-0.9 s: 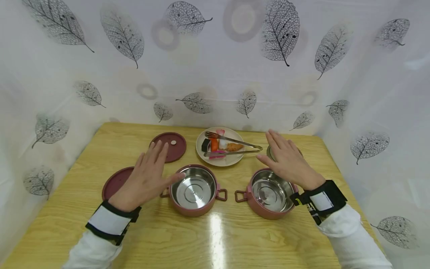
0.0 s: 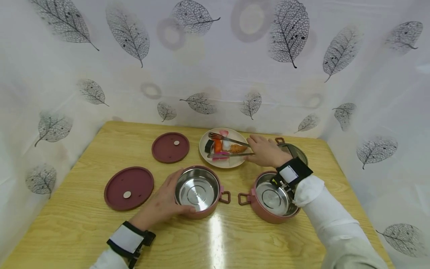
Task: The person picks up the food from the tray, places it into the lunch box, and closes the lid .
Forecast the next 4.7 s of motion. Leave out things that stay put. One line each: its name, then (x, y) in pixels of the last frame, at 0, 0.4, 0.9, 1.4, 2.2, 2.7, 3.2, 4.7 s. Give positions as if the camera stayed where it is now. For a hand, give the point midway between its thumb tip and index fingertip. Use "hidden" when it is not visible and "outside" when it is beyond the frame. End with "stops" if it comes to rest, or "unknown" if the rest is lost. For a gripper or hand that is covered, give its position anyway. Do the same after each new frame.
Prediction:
metal tongs: (236, 148) (234, 148) (233, 148) (233, 148) (255, 147) (257, 149) (257, 149) (230, 157)
toy fried chicken drumstick: (236, 149) (236, 149) (236, 149) (236, 149) (236, 149) (236, 149) (237, 149) (202, 161)
right hand: (246, 148) (242, 152) (241, 152) (242, 151) (267, 149) (269, 151) (269, 151) (244, 156)

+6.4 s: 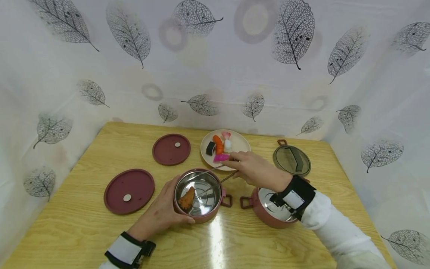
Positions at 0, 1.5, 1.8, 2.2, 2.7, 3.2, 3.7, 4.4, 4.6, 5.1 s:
metal tongs: (218, 175) (244, 157) (242, 152) (236, 154) (227, 179) (221, 181) (217, 181) (229, 165) (236, 153) (255, 156)
magenta toy food piece: (221, 158) (222, 158) (218, 153) (207, 156) (204, 195) (201, 200) stops
right hand: (227, 169) (257, 158) (257, 154) (250, 153) (239, 170) (229, 171) (226, 168) (239, 157) (247, 151) (268, 155)

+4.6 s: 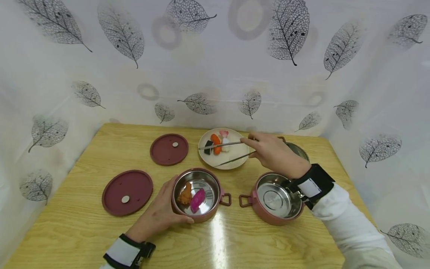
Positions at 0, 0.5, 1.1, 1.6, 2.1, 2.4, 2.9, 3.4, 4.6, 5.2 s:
metal tongs: (233, 152) (253, 154) (253, 154) (251, 154) (246, 150) (235, 153) (228, 176) (221, 185) (238, 163) (255, 149)
beige toy dumpling: (234, 158) (234, 158) (234, 158) (234, 157) (227, 153) (213, 160) (207, 193) (207, 202) stops
left hand: (187, 196) (188, 196) (187, 196) (187, 196) (187, 196) (188, 196) (187, 196) (187, 196) (187, 196) (200, 191)
right hand: (244, 149) (266, 153) (267, 155) (265, 156) (260, 150) (252, 150) (241, 166) (233, 173) (250, 160) (270, 153)

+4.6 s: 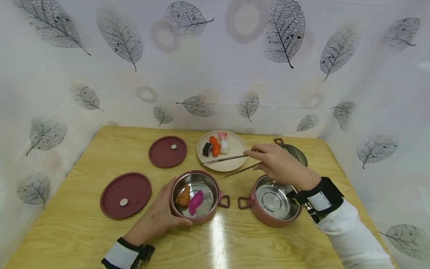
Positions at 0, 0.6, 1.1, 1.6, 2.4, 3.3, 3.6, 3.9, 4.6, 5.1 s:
metal tongs: (236, 164) (253, 150) (251, 149) (245, 151) (246, 153) (274, 158) (294, 172) (307, 190) (309, 213) (303, 211)
pink and white shrimp sushi: (224, 142) (224, 142) (224, 142) (224, 142) (225, 143) (249, 140) (266, 150) (274, 168) (270, 196) (266, 200)
left hand: (185, 198) (198, 193) (256, 199) (266, 201) (268, 198) stops
right hand: (248, 161) (268, 154) (264, 154) (256, 159) (257, 162) (290, 168) (310, 184) (325, 205) (328, 224) (320, 218)

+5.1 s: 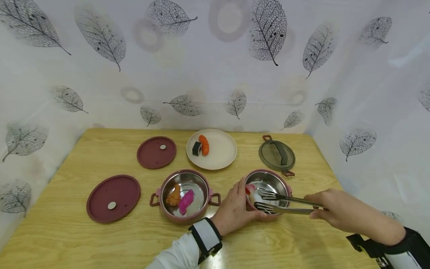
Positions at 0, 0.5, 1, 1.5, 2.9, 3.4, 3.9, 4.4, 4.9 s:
metal tongs: (290, 205) (291, 201) (276, 177) (236, 154) (215, 149) (217, 147) (231, 142) (251, 145) (277, 157)
black seaweed sushi roll: (197, 148) (197, 148) (197, 148) (197, 148) (197, 148) (197, 145) (207, 138) (225, 138) (247, 147)
right hand: (306, 211) (308, 207) (288, 184) (249, 159) (226, 155) (229, 151) (245, 147) (268, 152) (296, 166)

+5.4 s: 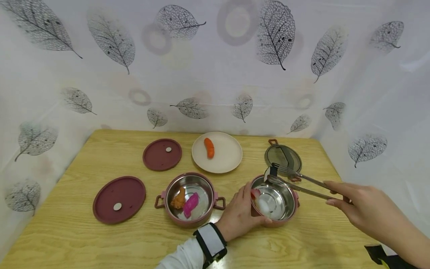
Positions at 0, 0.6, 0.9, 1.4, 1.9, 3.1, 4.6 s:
metal tongs: (306, 185) (303, 200) (302, 200) (301, 200) (278, 171) (224, 152) (266, 157)
black seaweed sushi roll: (272, 173) (274, 195) (271, 197) stops
orange toy sausage: (210, 147) (210, 147) (210, 147) (210, 147) (210, 147) (210, 147) (239, 143)
right hand: (326, 195) (321, 208) (318, 208) (319, 206) (296, 179) (235, 160) (279, 167)

